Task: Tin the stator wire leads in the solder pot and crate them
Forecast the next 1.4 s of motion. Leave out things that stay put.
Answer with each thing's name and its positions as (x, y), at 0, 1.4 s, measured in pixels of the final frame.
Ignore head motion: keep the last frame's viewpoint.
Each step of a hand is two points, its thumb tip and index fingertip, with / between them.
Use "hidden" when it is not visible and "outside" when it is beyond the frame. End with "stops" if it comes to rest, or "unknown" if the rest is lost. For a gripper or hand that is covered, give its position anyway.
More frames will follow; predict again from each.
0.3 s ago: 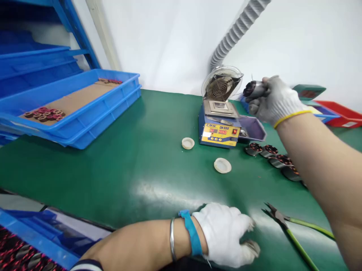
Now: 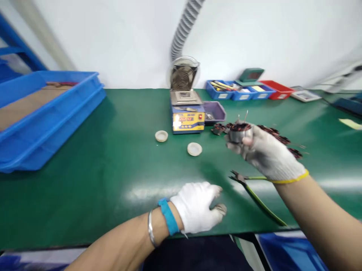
copper-wound steel stator: (240, 133) outside
right hand: (236, 138)/(239, 130) outside

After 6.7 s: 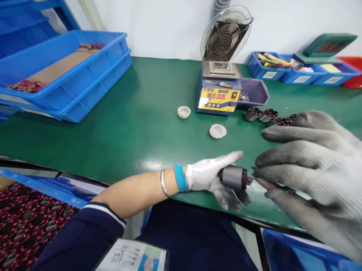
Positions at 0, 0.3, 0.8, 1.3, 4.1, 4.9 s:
copper-wound steel stator: (234, 178) (230, 165) (226, 163) (221, 157) (258, 159) (242, 126)
left hand: (242, 157)/(254, 187) (232, 147)/(231, 156) (228, 146)/(225, 154) (222, 138)/(233, 153) (222, 141)/(226, 150) (253, 198)/(246, 187)
right hand: (258, 184)/(252, 177) (266, 156)/(270, 161) (234, 166)/(236, 169) (246, 166)/(247, 156) (246, 161)/(258, 147) (234, 130)/(239, 118)

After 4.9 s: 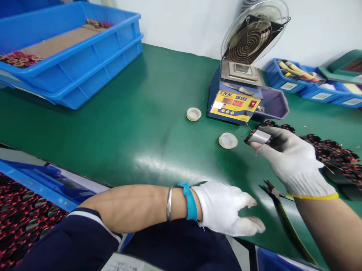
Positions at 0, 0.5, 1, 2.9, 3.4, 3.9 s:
left hand: (263, 225)/(253, 208) (274, 238)/(254, 208) (270, 236)/(246, 210) (251, 215)/(236, 190) unknown
right hand: (248, 142)/(255, 130) (248, 141)/(246, 127) unknown

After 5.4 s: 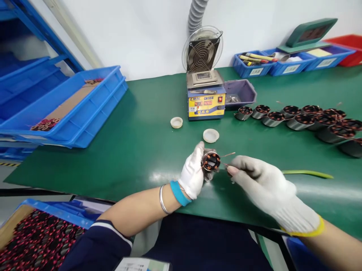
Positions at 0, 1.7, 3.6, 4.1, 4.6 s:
copper-wound steel stator: (210, 162) (207, 181) hidden (220, 174) (210, 166)
left hand: (199, 141)/(212, 150) (233, 169)/(228, 176) unknown
right hand: (227, 165)/(232, 176) (247, 182)/(241, 178) (242, 187)/(239, 181) (272, 167)/(273, 176) (222, 175)/(218, 169)

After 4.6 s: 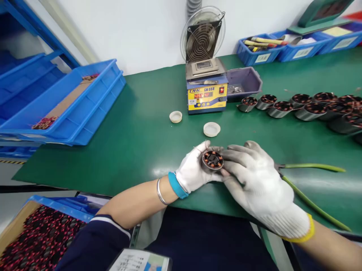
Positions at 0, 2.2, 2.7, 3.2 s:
copper-wound steel stator: (212, 161) (218, 176) (220, 169) (225, 168)
left hand: (210, 142)/(224, 151) (219, 149)/(223, 145) (227, 145)/(235, 157) (219, 145)/(229, 169)
right hand: (223, 170)/(219, 164) (268, 178)/(259, 175) outside/(354, 172) (222, 170)/(219, 151)

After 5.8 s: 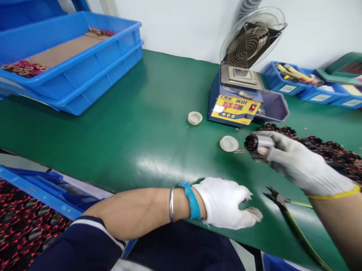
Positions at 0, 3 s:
left hand: (271, 220)/(238, 212) (249, 211)/(236, 195)

